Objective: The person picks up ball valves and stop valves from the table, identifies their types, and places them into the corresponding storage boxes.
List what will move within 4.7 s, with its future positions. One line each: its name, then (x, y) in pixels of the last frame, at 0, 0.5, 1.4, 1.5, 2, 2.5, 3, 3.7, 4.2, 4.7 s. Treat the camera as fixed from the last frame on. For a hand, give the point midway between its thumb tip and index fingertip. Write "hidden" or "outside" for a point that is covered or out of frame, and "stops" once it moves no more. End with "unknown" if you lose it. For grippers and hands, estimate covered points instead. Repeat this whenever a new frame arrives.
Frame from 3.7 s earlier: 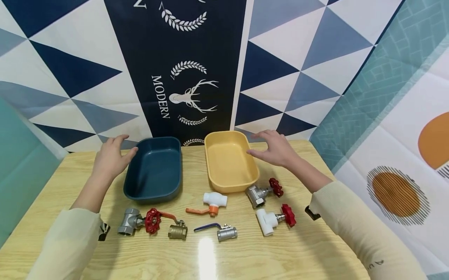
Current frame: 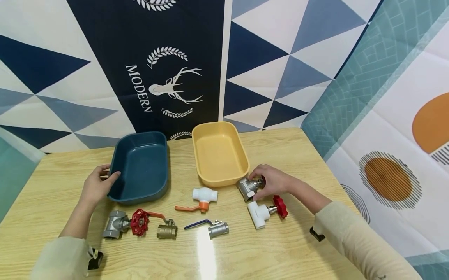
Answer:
silver stop valve with red handwheel: (253, 186) (253, 186) (252, 187) (252, 187) (252, 187) (254, 187) (259, 186) (265, 181) (264, 180) (257, 179)
right hand: (258, 191) (259, 190) (258, 190) (258, 191) (258, 191) (261, 191) (265, 190) (273, 185) (272, 183) (265, 182)

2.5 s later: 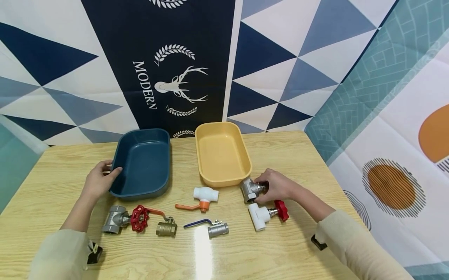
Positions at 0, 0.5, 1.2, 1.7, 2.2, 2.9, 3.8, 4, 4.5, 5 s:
silver stop valve with red handwheel: (256, 189) (261, 187) (268, 183) (267, 181) (260, 180) (253, 177) (241, 175) (240, 174) (235, 170) (229, 167)
right hand: (262, 193) (267, 192) (275, 187) (274, 185) (267, 184) (259, 181) (248, 178) (246, 178) (240, 175) (235, 172)

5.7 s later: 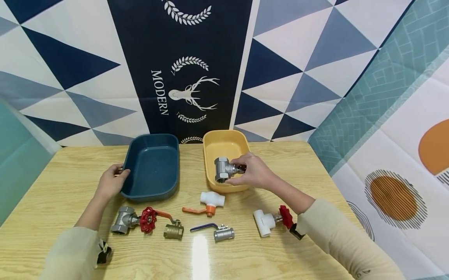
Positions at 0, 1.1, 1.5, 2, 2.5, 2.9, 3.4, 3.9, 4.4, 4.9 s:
silver stop valve with red handwheel: (230, 169) (220, 163) (213, 160) (207, 155) (204, 156) (200, 153) (195, 151) (189, 148) (186, 147) (181, 147)
right hand: (236, 174) (225, 168) (219, 164) (213, 160) (210, 159) (206, 157) (201, 155) (196, 153) (192, 152) (188, 150)

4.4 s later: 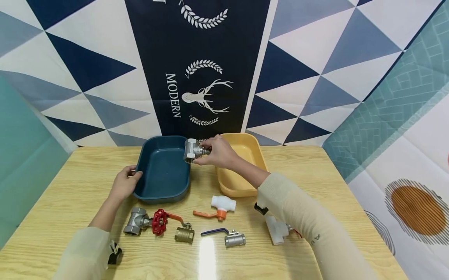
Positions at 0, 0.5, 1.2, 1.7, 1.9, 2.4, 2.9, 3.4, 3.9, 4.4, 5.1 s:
silver stop valve with red handwheel: (199, 150) (194, 150) (185, 148) (182, 147) (181, 147) (176, 147) (171, 146) (167, 147) (165, 148) stops
right hand: (204, 155) (200, 153) (192, 152) (189, 151) (187, 150) (183, 150) (178, 149) (174, 149) (173, 150) stops

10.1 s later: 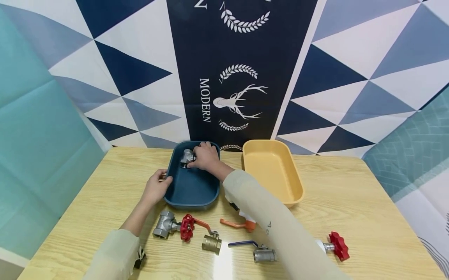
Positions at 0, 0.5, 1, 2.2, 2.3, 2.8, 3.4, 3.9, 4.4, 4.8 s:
right hand: (198, 159) (202, 155) (206, 153) (220, 156) (222, 156) (236, 159) (253, 164) (269, 171) (286, 182) (299, 194)

